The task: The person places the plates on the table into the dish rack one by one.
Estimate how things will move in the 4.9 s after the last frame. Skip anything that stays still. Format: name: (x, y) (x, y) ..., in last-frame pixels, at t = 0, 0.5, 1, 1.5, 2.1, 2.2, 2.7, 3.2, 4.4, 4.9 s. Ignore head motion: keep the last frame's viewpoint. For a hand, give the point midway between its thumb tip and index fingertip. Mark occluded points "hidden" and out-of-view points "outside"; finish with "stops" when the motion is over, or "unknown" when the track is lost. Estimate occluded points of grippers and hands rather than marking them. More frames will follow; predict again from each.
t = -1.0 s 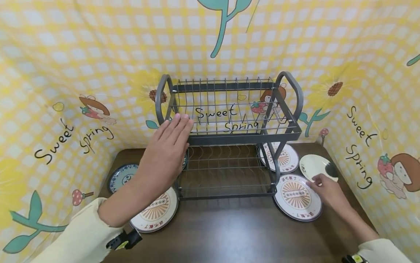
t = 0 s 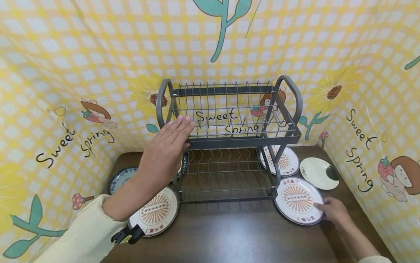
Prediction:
white plate with orange sunburst pattern: (299, 201) (300, 201) (307, 194) (312, 183) (318, 171) (320, 169) (324, 159) (333, 146) (343, 126) (348, 115)
right hand: (309, 203) (310, 203) (316, 200) (320, 192) (328, 181) (329, 179) (335, 169) (343, 157) (352, 139) (358, 132)

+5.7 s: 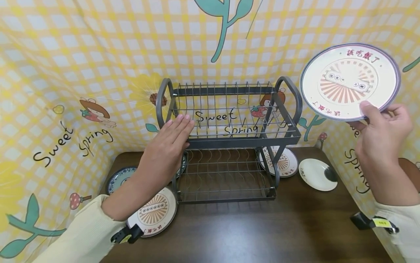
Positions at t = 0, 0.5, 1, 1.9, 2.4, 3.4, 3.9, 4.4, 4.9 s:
white plate with orange sunburst pattern: (350, 83) (335, 68) (314, 66) (283, 81) (285, 83) (282, 87) (284, 88) stops
right hand: (360, 103) (346, 90) (326, 84) (296, 94) (295, 95) (290, 97) stops

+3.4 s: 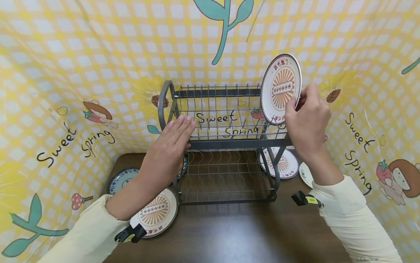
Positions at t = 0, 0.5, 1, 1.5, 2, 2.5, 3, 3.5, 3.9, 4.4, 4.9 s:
right hand: (289, 98) (289, 97) (288, 97) (286, 99) (284, 120) (280, 136) stops

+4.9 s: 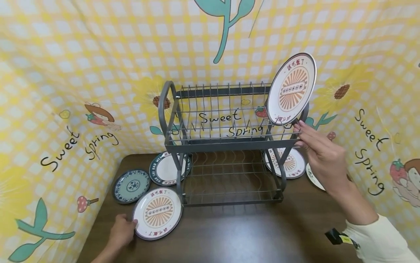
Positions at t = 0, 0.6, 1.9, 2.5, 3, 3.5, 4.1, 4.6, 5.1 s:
white plate with orange sunburst pattern: (157, 213) (157, 214) (146, 193) (158, 182) (172, 175) (193, 171) (220, 175) (226, 176) (231, 175)
left hand: (124, 217) (128, 220) (113, 197) (124, 184) (137, 177) (157, 173) (181, 175) (186, 173) (190, 169)
right hand: (286, 136) (286, 136) (286, 136) (287, 136) (289, 138) (291, 141) (246, 172) (251, 181) (258, 183)

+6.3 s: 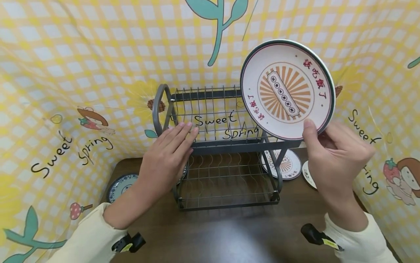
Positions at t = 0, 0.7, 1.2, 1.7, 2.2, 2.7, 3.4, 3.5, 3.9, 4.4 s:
white plate with orange sunburst pattern: (287, 91) (276, 77) (271, 83) (266, 90) (265, 91) (268, 91) (270, 92) stops
right hand: (302, 125) (283, 102) (276, 106) (273, 112) (272, 110) (270, 106) (275, 101) (275, 101) (275, 98) (270, 105)

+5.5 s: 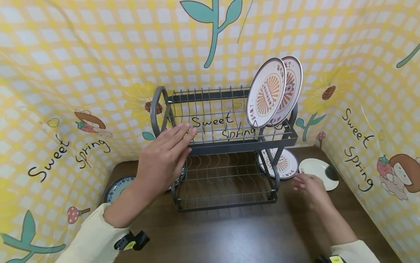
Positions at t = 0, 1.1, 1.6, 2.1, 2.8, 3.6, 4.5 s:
white plate with orange sunburst pattern: (278, 163) (279, 162) (278, 163) (279, 163) (288, 163) (303, 160) (311, 163)
right hand: (286, 173) (282, 174) (278, 173) (279, 172) (289, 173) (306, 172) (319, 176)

